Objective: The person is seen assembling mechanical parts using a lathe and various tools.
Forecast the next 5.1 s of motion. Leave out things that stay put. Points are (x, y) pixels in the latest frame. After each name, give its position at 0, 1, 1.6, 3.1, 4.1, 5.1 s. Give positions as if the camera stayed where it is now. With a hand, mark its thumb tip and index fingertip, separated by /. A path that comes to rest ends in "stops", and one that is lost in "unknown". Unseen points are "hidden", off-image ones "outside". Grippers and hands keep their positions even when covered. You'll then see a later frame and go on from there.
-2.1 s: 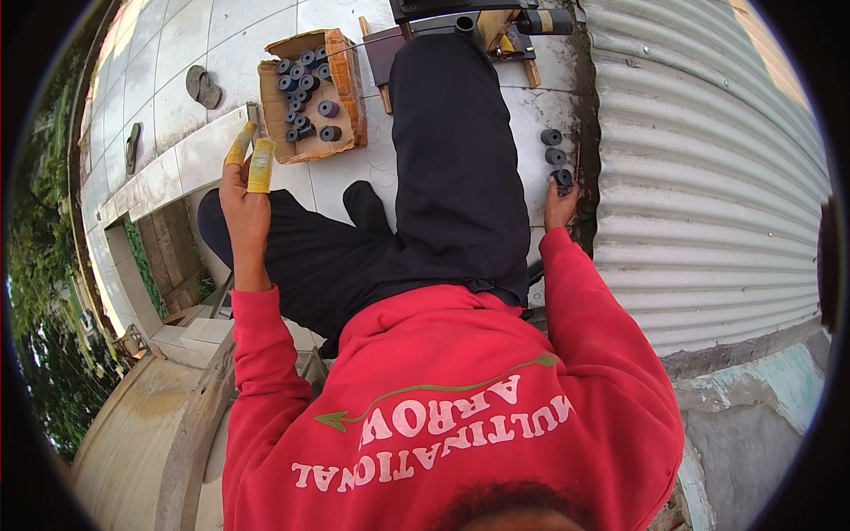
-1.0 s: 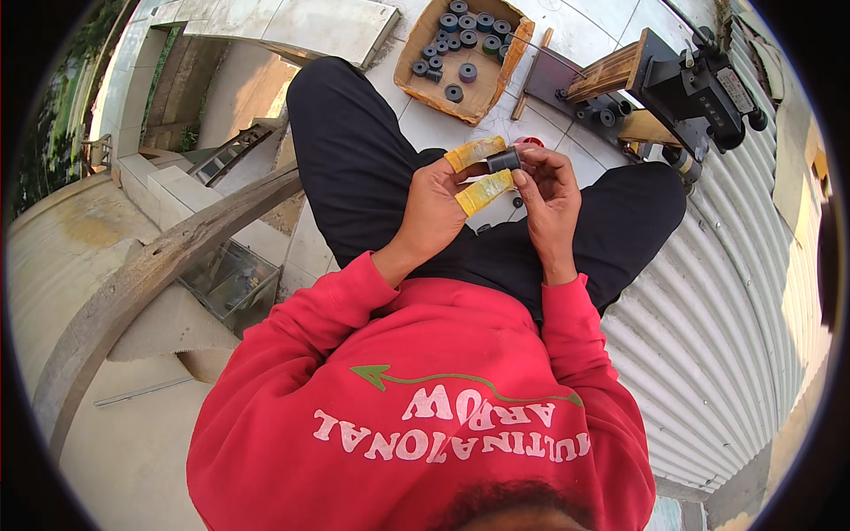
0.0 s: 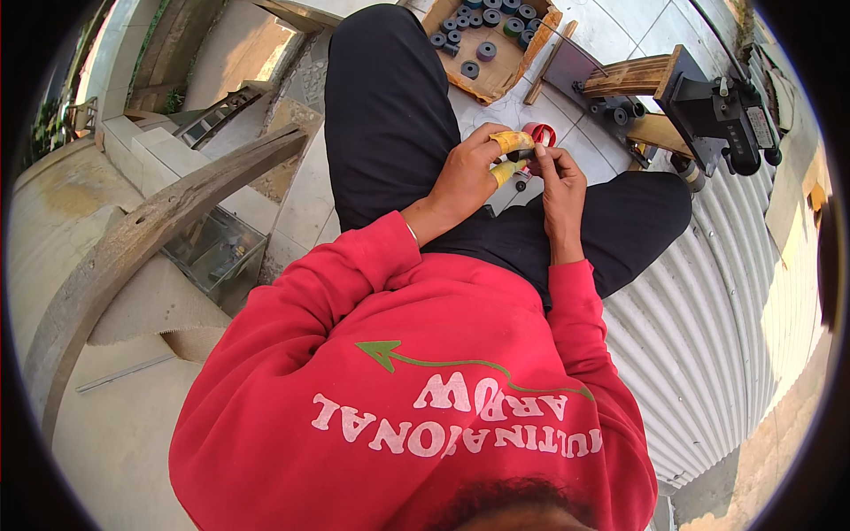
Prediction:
small black thread spool: (522, 154) (586, 200) (587, 211) (503, 149) hidden (498, 73)
large dark gray thread spool: (470, 69) (470, 69) (470, 69) (470, 69) (470, 69) (528, 104)
left hand: (509, 165)/(522, 141) (567, 203)/(579, 185) (574, 216)/(585, 190) (459, 115)/(454, 72) (439, 74)/(426, 40) (510, 126)/(503, 78)
right hand: (538, 150)/(532, 153) (597, 193)/(592, 200) (602, 208)/(597, 201) (507, 151)/(513, 138) (484, 75)/(470, 62) (555, 112)/(531, 99)

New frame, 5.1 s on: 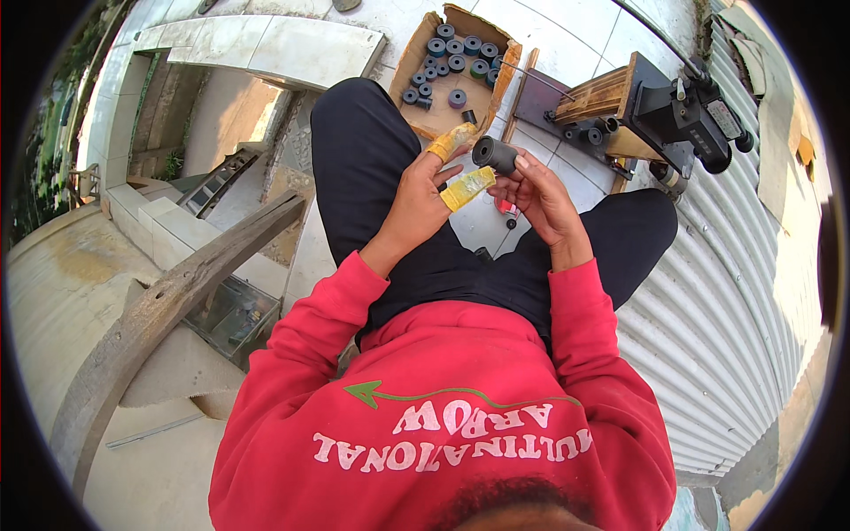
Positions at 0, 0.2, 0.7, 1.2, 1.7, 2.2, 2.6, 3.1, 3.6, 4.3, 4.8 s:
large dark gray thread spool: (494, 154) (496, 135) outside (634, 16) (686, 62) stops
black thread spool: hidden hidden hidden hidden hidden (454, 66) (454, 65) (461, 71) (468, 87) stops
left hand: (479, 181)/(466, 135) (485, 153)/(472, 114) outside (580, 2)/outside (567, 44)/(572, 27) (455, 75)/(444, 52) (451, 73)/(441, 58) (453, 81)/(445, 62) (409, 57)/(408, 45) (420, 98)/(424, 82) (439, 90)/(438, 73)
right hand: (521, 156)/(499, 146) (525, 160)/(505, 140) (498, 151)/(485, 143) (488, 166)/(485, 154) (487, 183)/(490, 169) (494, 214)/(497, 198) (497, 217)/(501, 202) (497, 211)/(499, 195) (500, 211)/(503, 198) stops

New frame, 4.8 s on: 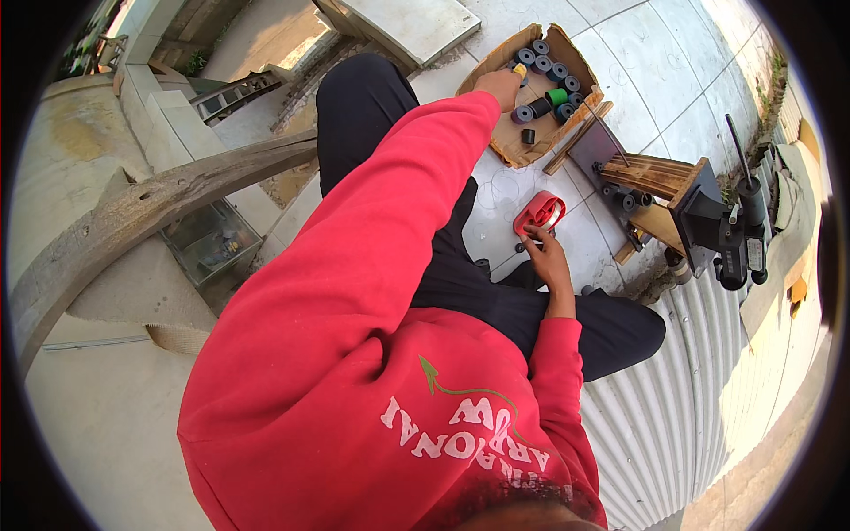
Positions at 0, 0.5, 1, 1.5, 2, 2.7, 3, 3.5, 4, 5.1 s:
large dark gray thread spool: (626, 202) (626, 202) (624, 202) (611, 192) (614, 203) (609, 203) (620, 204) (609, 209) (613, 224) (620, 235)
left hand: (505, 96)/(511, 80) (492, 127)/(510, 126) (491, 131)/(507, 125) (495, 135)/(510, 131) (496, 106)/(513, 105) (473, 141)/(489, 130) (490, 156)/(498, 146) (562, 195)/(582, 164) (581, 232)/(595, 188) (583, 247)/(604, 214)
right hand: (522, 236)/(524, 227) (537, 227)/(538, 221) (611, 203)/(626, 206) (623, 196)/(612, 193) (622, 206)/(613, 204) (617, 203)/(610, 195) (632, 215)/(614, 201) (614, 223)/(613, 199) (616, 242)/(630, 229) (612, 248)/(619, 242)

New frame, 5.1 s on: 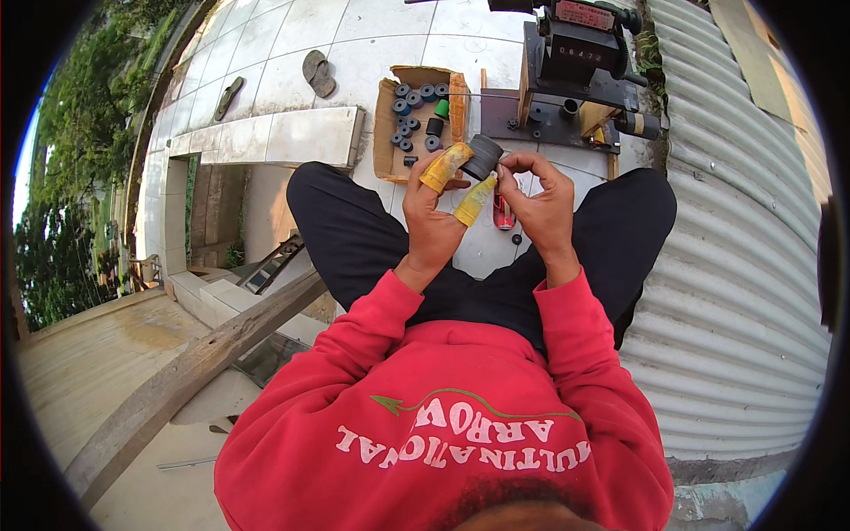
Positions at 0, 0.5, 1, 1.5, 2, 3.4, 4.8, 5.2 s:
large dark gray thread spool: (481, 157) (469, 153) (450, 148) (453, 142) (382, 20) outside stops
left hand: (483, 194)/(461, 156) (473, 181)/(452, 145) (426, 165)/(440, 151) (425, 158)/(435, 139) (363, 39)/(364, 19) (406, 23)/(414, 9) (328, 145)/(318, 128) (311, 152)/(301, 138)
right hand: (502, 172)/(505, 161) (498, 181)/(499, 175) (548, 152)/(546, 143) (519, 152)/(520, 158) (502, 157)/(499, 164) (501, 166)/(513, 180) (436, 181)/(430, 170) (456, 162)/(460, 144)

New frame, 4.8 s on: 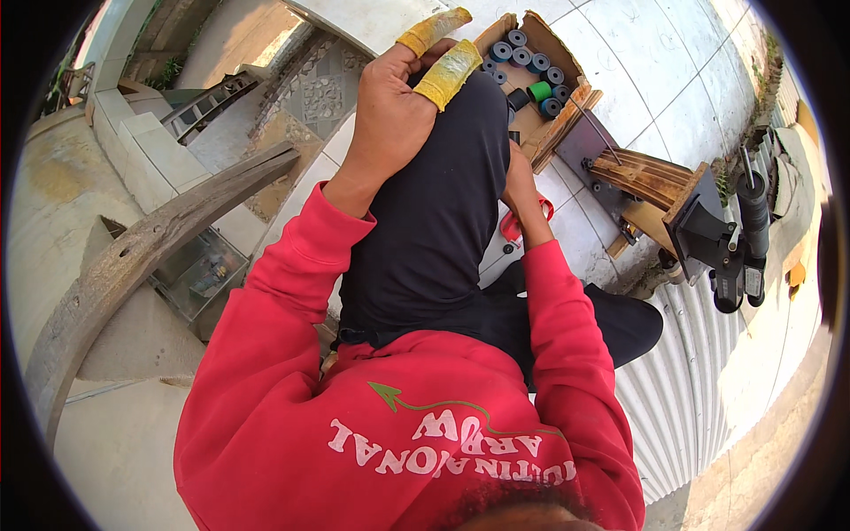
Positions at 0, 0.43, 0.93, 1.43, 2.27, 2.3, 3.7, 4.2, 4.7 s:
medium gray thread spool: (497, 147) (497, 147) (497, 147) (496, 133) (716, 123) (720, 118) (746, 167) hidden hidden
left hand: (452, 71)/(454, 37) (435, 72)/(427, 35) (420, 78)/(412, 43) (441, 76)/(437, 42) (684, 120)/(692, 82) (686, 99)/(695, 65) (725, 160)/(735, 127) (710, 168)/(728, 116) (706, 177)/(734, 131)
right hand: (487, 156)/(486, 138) (504, 137)/(517, 120) (507, 132)/(519, 119) (495, 138)/(503, 119) (665, 268)/(704, 252) (664, 276)/(700, 261) (636, 331)/(644, 324) (570, 260)/(567, 257) (515, 254)/(514, 243)

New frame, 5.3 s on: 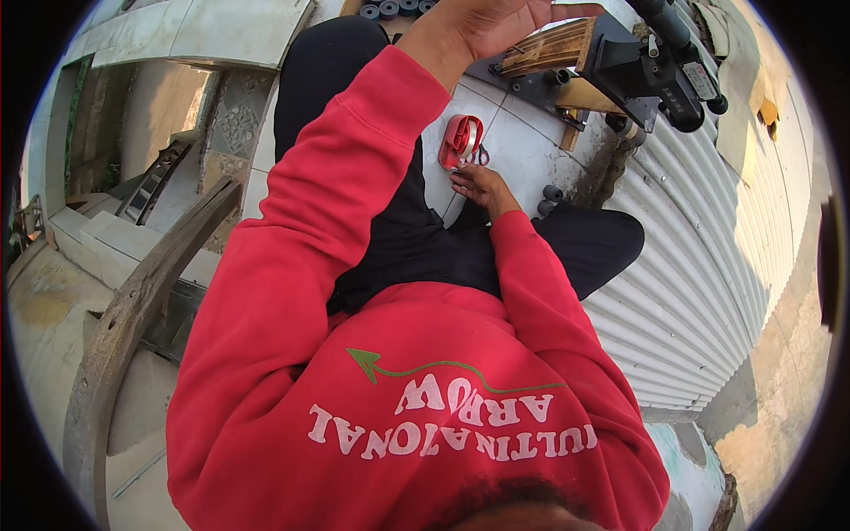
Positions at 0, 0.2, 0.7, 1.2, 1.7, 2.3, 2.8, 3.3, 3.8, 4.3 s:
small round black nut: (458, 181) (458, 181) (458, 181) hidden hidden hidden hidden outside stops
left hand: outside outside outside (638, 49)/(610, 34) (651, 90)/(629, 59) (648, 77)/(619, 52) (652, 24)/outside outside (618, 1)/outside outside
right hand: (457, 164)/(457, 162) (457, 166)/(457, 159) (466, 188)/(472, 184) (457, 186)/(470, 180) (539, 202)/(544, 198) (616, 185)/(611, 183) (668, 98)/(641, 38) outside outside outside

